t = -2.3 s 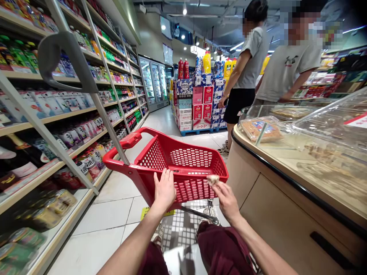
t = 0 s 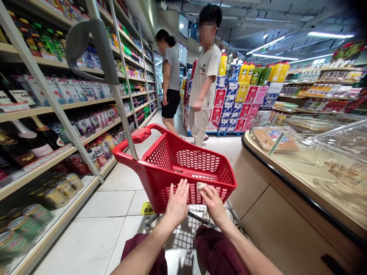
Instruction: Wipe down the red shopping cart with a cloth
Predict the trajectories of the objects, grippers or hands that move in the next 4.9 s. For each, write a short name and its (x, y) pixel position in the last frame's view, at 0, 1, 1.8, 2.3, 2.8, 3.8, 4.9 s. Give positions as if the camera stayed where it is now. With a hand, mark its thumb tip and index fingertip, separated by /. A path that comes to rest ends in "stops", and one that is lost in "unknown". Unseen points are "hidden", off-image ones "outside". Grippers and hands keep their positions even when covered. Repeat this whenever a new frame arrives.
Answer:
small crumpled white cloth: (201, 186) (169, 175) (144, 171) (170, 190) (197, 181) (223, 197) hidden
left hand: (185, 200)/(189, 183) (152, 200)/(153, 181) (134, 196)/(128, 178) (157, 194)/(158, 175) (183, 196)/(188, 178) (188, 185)/(193, 170) (187, 186)/(190, 173)
right hand: (205, 196)/(198, 189) (176, 191)/(169, 184) (142, 185)/(136, 178) (174, 193)/(168, 188) (206, 196)/(198, 190) (237, 201)/(228, 196) unknown

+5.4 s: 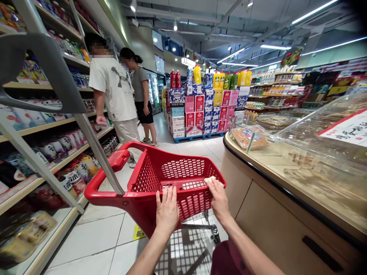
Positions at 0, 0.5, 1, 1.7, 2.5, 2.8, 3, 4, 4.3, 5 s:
small crumpled white cloth: (209, 181) (204, 179) (209, 181) (205, 182) (185, 184) (190, 183) (192, 184) (201, 184) (206, 183) (211, 181)
left hand: (177, 202)/(177, 187) (176, 204)/(176, 188) (176, 206)/(176, 188) (177, 210)/(177, 191) (175, 210)/(175, 191) (169, 207)/(168, 189) (170, 208)/(169, 190) (168, 213)/(168, 196) (175, 210)/(174, 193) (174, 205)/(175, 191)
right hand: (219, 191)/(210, 180) (214, 192)/(204, 182) (214, 193)/(205, 180) (212, 195)/(203, 181) (202, 195)/(192, 184) (204, 194)/(193, 182) unknown

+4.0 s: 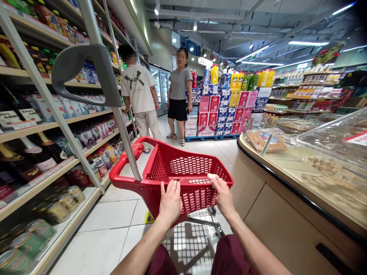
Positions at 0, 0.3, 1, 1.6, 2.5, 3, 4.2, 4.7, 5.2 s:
small crumpled white cloth: (212, 177) (216, 177) (221, 176) (194, 180) (189, 180) (202, 178) (181, 183) (157, 183) (160, 182)
left hand: (180, 196)/(181, 182) (186, 194)/(186, 181) (186, 191)/(188, 179) (177, 194)/(179, 183) (175, 198)/(177, 182) (184, 199)/(183, 182) (180, 184)/(180, 176) (156, 184)/(162, 177) (155, 181)/(160, 175)
right hand: (216, 191)/(207, 178) (224, 189)/(215, 177) (225, 191)/(218, 179) (204, 194)/(193, 181) (201, 194)/(190, 182) (206, 192)/(197, 179) (201, 190)/(198, 181) stops

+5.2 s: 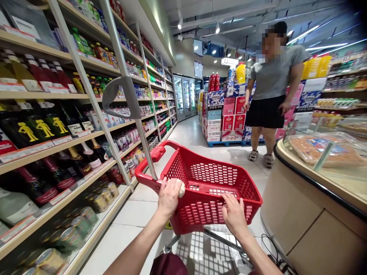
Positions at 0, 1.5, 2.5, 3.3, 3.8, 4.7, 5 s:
small crumpled white cloth: (181, 189) (222, 196) (230, 193) (219, 190) (241, 193) (254, 195) (265, 195)
left hand: (176, 187)/(181, 182) (217, 194)/(220, 189) (225, 196)/(227, 187) (210, 200)/(210, 188) (210, 204)/(209, 190) (207, 205)/(206, 191) (205, 204)/(206, 190)
right hand: (226, 206)/(221, 195) (249, 208)/(239, 193) (235, 199)/(230, 187) (228, 200)/(218, 188) (253, 205)/(242, 193) (265, 210)/(254, 194) (268, 209)/(255, 193)

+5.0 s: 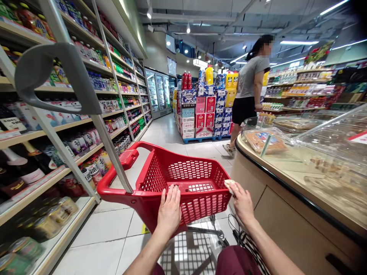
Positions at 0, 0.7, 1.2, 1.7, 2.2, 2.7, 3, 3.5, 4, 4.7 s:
small crumpled white cloth: (229, 185) (214, 185) (224, 187) (206, 188) (208, 185) (217, 187) (216, 184) (219, 185) (210, 184) (203, 187)
right hand: (231, 196)/(222, 184) (224, 196)/(215, 186) (227, 193)/(219, 185) (220, 197)/(212, 187) (215, 197)/(209, 189) (219, 196)/(211, 187) (217, 196)/(210, 188) (223, 196)/(215, 185) (224, 197)/(216, 187) (217, 197)/(207, 187)

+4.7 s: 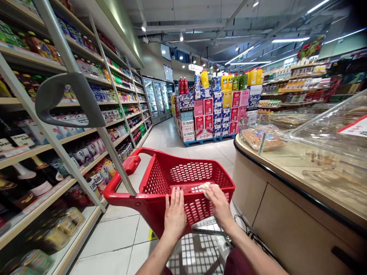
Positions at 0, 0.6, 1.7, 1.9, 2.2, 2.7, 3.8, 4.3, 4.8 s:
small crumpled white cloth: (205, 188) (218, 185) (176, 194) (166, 196) (140, 194) (121, 165) (173, 184) (217, 175) (224, 181)
left hand: (184, 208)/(183, 191) (182, 210)/(180, 192) (153, 217)/(152, 198) (128, 214)/(122, 196) (126, 218)/(128, 197) (122, 212)/(124, 189) (163, 199)/(165, 187) unknown
right hand: (219, 197)/(209, 188) (221, 198)/(212, 187) (189, 207)/(176, 195) (178, 205)/(165, 194) (149, 209)/(138, 202) (127, 179)/(110, 175) (184, 189)/(178, 182) (212, 180)/(210, 178) (223, 186)/(214, 178)

